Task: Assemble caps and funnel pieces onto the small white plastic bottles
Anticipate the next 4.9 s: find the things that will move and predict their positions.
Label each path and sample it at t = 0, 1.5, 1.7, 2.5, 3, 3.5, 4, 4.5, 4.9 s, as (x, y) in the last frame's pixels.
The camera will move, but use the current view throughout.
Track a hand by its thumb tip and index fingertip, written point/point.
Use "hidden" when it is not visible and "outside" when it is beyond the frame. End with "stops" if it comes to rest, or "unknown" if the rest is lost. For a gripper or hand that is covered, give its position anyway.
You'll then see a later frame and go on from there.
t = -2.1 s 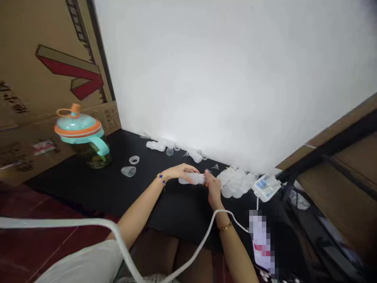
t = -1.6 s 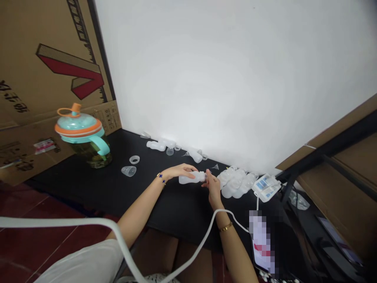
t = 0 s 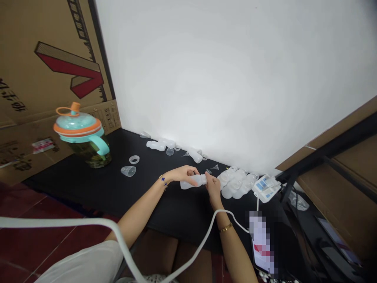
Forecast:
small white plastic bottle: (193, 182) (194, 181) (194, 181) (195, 182) (197, 181) (198, 172) (196, 169) (200, 171) (200, 171)
left hand: (198, 186)/(199, 179) (201, 187)/(199, 177) (202, 188)/(199, 178) (201, 190)/(200, 179) (200, 189)/(200, 179) (204, 175)/(200, 167) (202, 172)/(195, 160) (200, 165)/(200, 166) (200, 165)/(200, 166)
right hand: (205, 172)/(209, 184) (204, 173)/(206, 183) (204, 173)/(208, 184) (208, 172)/(211, 184) (209, 172)/(211, 184) (211, 170)/(207, 178) (193, 178)/(198, 170) (200, 174)/(199, 171) (200, 175)/(200, 170)

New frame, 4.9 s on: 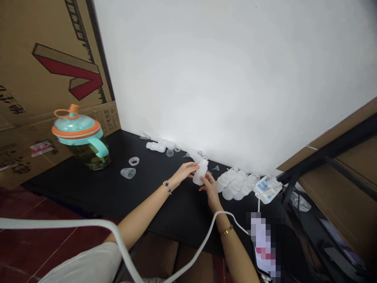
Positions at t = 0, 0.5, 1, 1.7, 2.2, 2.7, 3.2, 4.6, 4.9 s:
clear dome cap: (170, 153) (173, 154) (175, 156) (187, 158) (185, 156) (185, 157) (187, 159) stops
left hand: (200, 166)/(200, 167) (178, 156)/(177, 148) (174, 159)/(177, 154) (183, 152)/(184, 152) (181, 151)/(181, 151) (181, 150)/(181, 151) (184, 153)/(185, 153) stops
right hand: (201, 176)/(200, 172) (200, 177)/(200, 174) (201, 177)/(200, 173) (202, 176)/(201, 173) (199, 177)/(199, 172) (195, 180)/(197, 175) stops

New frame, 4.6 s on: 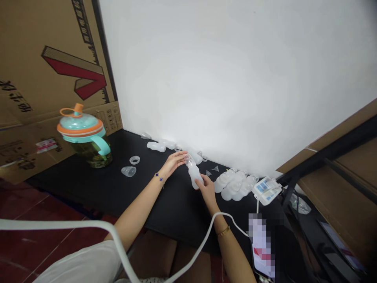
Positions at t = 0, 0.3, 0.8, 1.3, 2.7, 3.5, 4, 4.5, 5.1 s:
left hand: (186, 155)/(187, 153) (185, 154)/(186, 152) (187, 156)/(188, 154) (187, 156)/(188, 154) (193, 164)/(194, 154) (193, 169)/(194, 155) (192, 169)/(194, 155) (195, 167)/(196, 153) (194, 168)/(195, 156)
right hand: (195, 178)/(195, 175) (195, 179)/(195, 176) (195, 179)/(195, 175) (195, 179)/(195, 175) (200, 176)/(198, 174) (201, 176)/(199, 174) (200, 176)/(198, 174) (198, 178)/(204, 171) (198, 180)/(202, 172)

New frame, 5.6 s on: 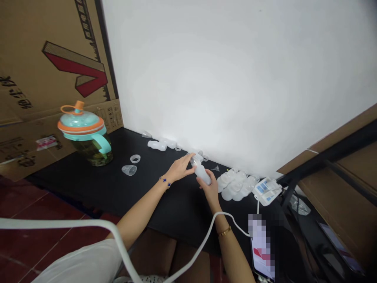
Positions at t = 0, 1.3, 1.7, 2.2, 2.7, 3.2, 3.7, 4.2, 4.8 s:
right hand: (199, 177)/(204, 170) (201, 178)/(205, 169) (206, 172)/(200, 175) (203, 174)/(198, 176) (203, 174)/(199, 176) (198, 177)/(200, 173) (199, 176)/(203, 170) (198, 178)/(203, 170) (197, 179)/(202, 170)

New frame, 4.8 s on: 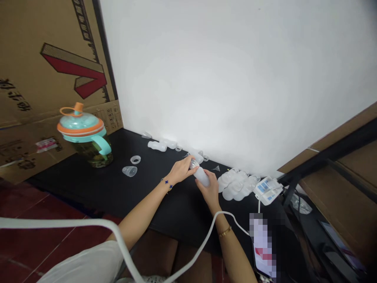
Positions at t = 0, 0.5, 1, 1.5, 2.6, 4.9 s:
small white plastic bottle: (201, 176) (200, 176) (201, 173) (201, 173) (199, 174) (221, 194)
clear dome cap: (194, 164) (203, 163) (200, 161) (198, 161) (199, 165) hidden
left hand: (197, 167)/(195, 160) (199, 166)/(196, 150) (202, 173)/(200, 158) (201, 169)/(201, 160) (202, 177)/(202, 165) (206, 190)/(206, 191)
right hand: (198, 179)/(202, 170) (198, 177)/(199, 170) (197, 177)/(202, 169) (196, 178)/(200, 171) (200, 179)/(201, 172) (201, 181)/(196, 178)

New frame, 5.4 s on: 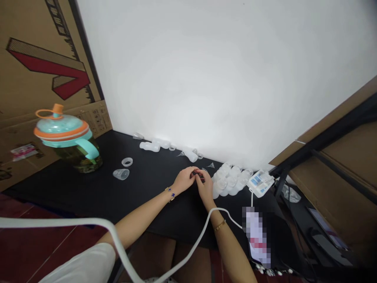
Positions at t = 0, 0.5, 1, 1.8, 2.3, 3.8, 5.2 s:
white plastic collar ring: (172, 148) (172, 148) (172, 148) hidden hidden (181, 158) (189, 167)
clear funnel piece: (181, 154) (181, 154) (181, 154) (181, 154) (181, 154) hidden (195, 172)
left hand: (194, 176)/(200, 171) (196, 180)/(203, 173) (181, 159)/(179, 151) (182, 159)/(180, 150) (185, 162)/(182, 150) (184, 159)/(182, 160) (195, 170)/(193, 168)

